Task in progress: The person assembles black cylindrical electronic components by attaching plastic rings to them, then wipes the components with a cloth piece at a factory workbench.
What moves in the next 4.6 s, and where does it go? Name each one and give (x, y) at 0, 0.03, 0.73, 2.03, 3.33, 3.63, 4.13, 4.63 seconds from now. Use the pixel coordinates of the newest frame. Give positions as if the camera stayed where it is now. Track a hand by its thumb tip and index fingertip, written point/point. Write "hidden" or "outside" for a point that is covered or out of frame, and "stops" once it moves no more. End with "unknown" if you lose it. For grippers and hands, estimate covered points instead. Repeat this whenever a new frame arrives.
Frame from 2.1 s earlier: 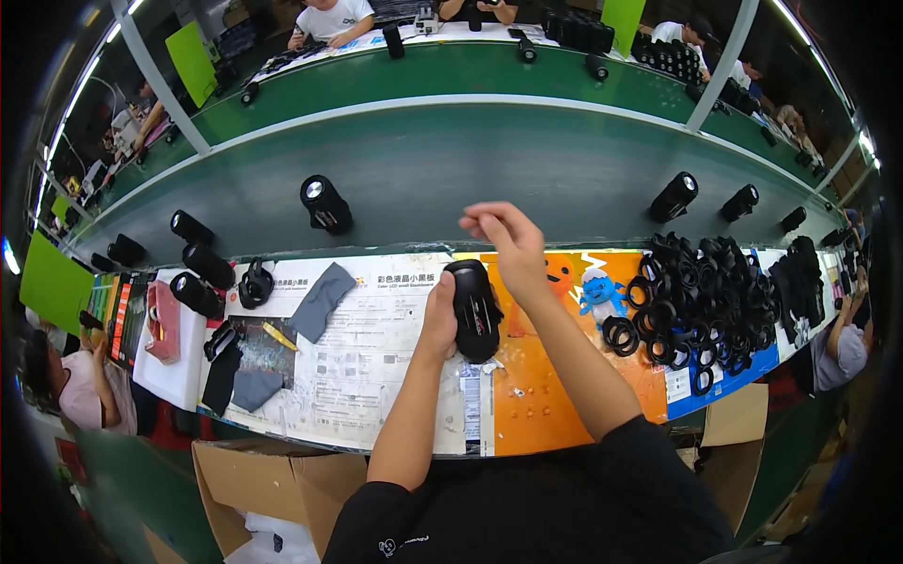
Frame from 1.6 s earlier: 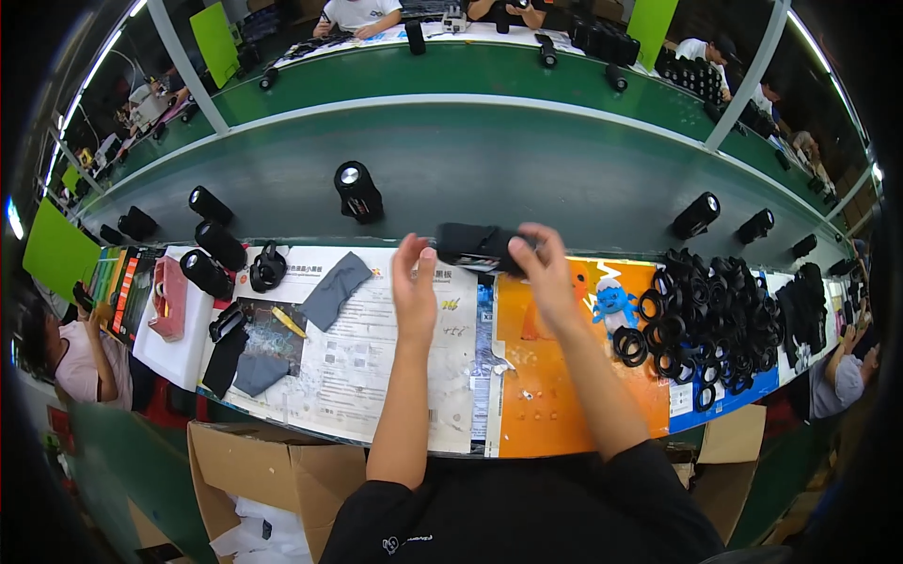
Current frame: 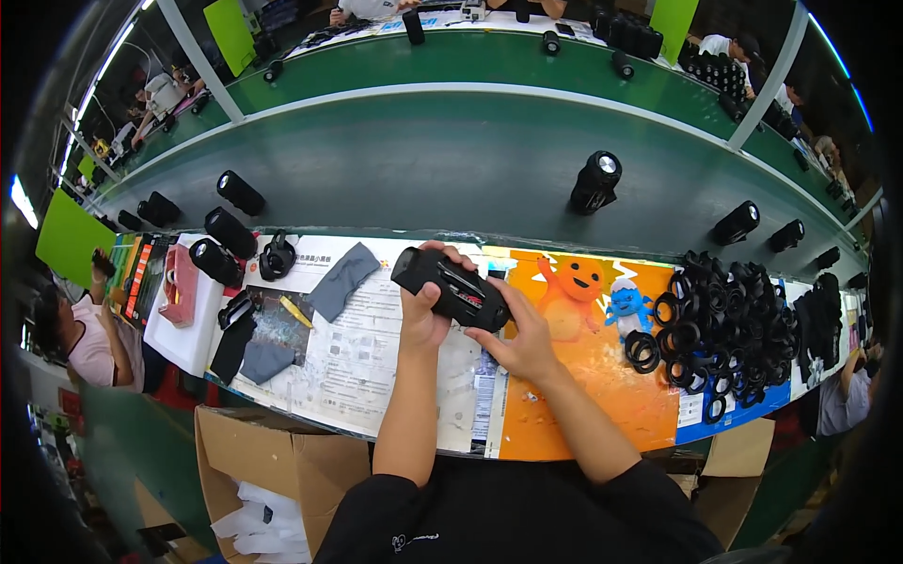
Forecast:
black cylindrical speaker: (451, 289) (452, 290) (463, 292) (469, 294) (494, 309) (506, 314) (505, 325) (500, 326)
black plastic ring: hidden hidden hidden hidden (594, 287) (561, 275) (516, 280) (517, 283)
left hand: (438, 286)/(440, 245) (436, 292)/(442, 246) (452, 294)/(450, 251) (449, 287)/(456, 254) (478, 283)/(496, 253) (515, 300)/(512, 270) (530, 311)/(521, 273) (530, 315)/(525, 273)
right hand: (468, 333)/(492, 279) (468, 334)/(491, 281) (474, 338)/(491, 284) (476, 337)/(495, 288) (598, 303)/(601, 287) (578, 274)/(578, 269) (538, 288)/(535, 282) (540, 297)/(540, 290)

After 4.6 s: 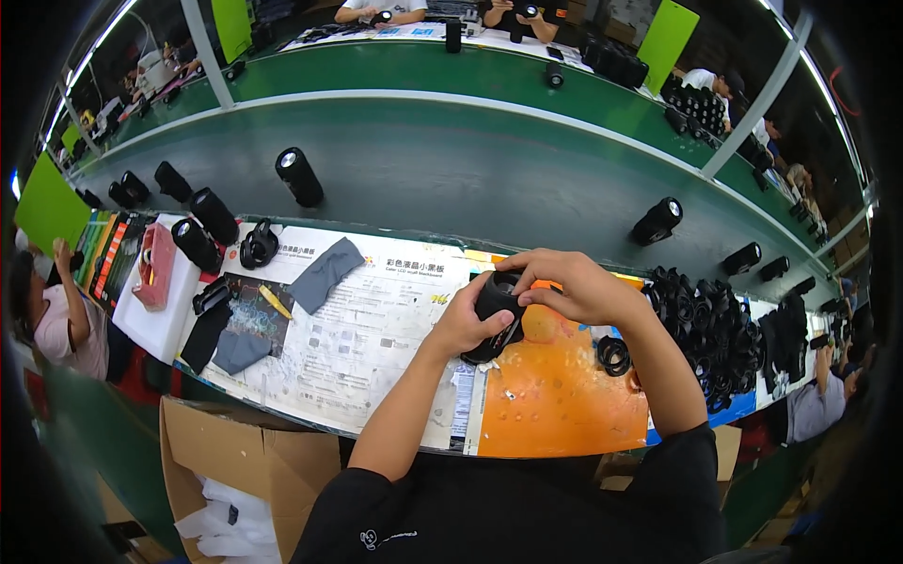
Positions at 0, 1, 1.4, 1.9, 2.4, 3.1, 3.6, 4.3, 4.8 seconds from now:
black cylindrical speaker: (494, 317) (495, 332) (493, 328) (469, 276) (525, 202) (496, 281) (497, 293) (484, 309) (529, 264)
gray wiping cloth: (326, 275) (326, 275) (326, 275) (326, 275) (326, 275) (402, 273) (446, 286) (447, 288) (418, 290)
left hand: (514, 314)/(508, 277) (514, 327)/(510, 298) (507, 316)/(501, 290) (408, 251)/(454, 238) (377, 216)/(384, 211) (397, 269)/(389, 254) (429, 292)/(434, 284) (427, 270)/(435, 277) (397, 259)/(409, 281)
right hand: (527, 297)/(526, 290) (439, 304)/(437, 301) (442, 281)/(434, 287) (510, 298)/(474, 304) (547, 199)/(548, 189) (532, 276)/(521, 272) (515, 290)/(512, 285) (513, 299)/(506, 290) (564, 260)/(562, 247)

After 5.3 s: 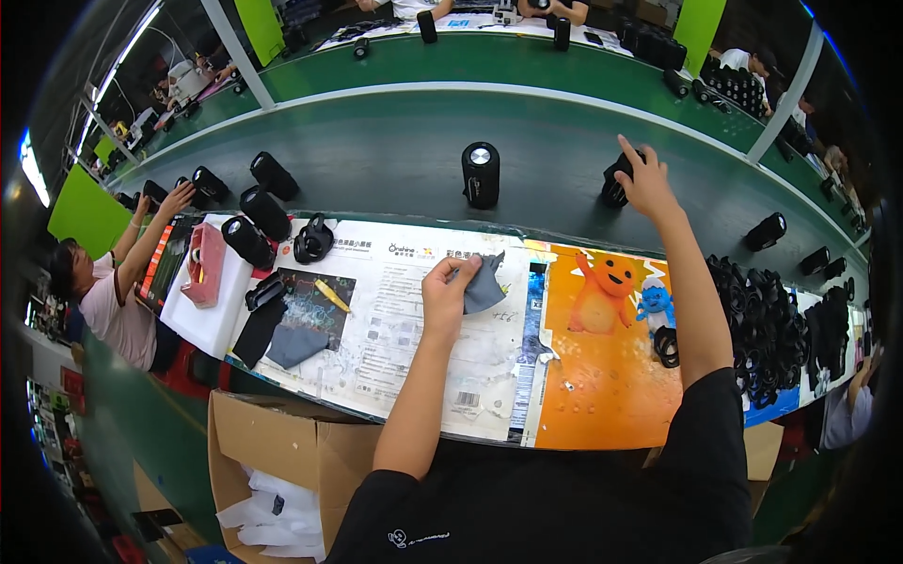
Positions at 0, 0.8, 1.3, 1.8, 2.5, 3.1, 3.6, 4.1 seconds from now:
black cylindrical speaker: (622, 179) (649, 184) stops
black cylindrical speaker: (481, 175) (481, 175) (481, 175) (481, 175) (564, 303) (546, 278) (552, 284) (549, 295)
gray wiping cloth: (483, 283) (513, 297) (516, 267) (389, 255) (369, 252) stops
left hand: (473, 258)/(473, 259) (509, 285)/(508, 260) (470, 271)/(510, 250) (379, 266)/(380, 240) (522, 248)/(545, 248) (511, 266)/(515, 245) (516, 267)/(517, 245) (528, 280)/(528, 261)
right hand: (618, 176)/(618, 143) (509, 239)/(504, 211) (509, 280)/(522, 228) (519, 241)/(525, 211) (547, 272)/(534, 231) (513, 331)/(532, 278) (517, 328)/(542, 276) (511, 333)/(527, 300)

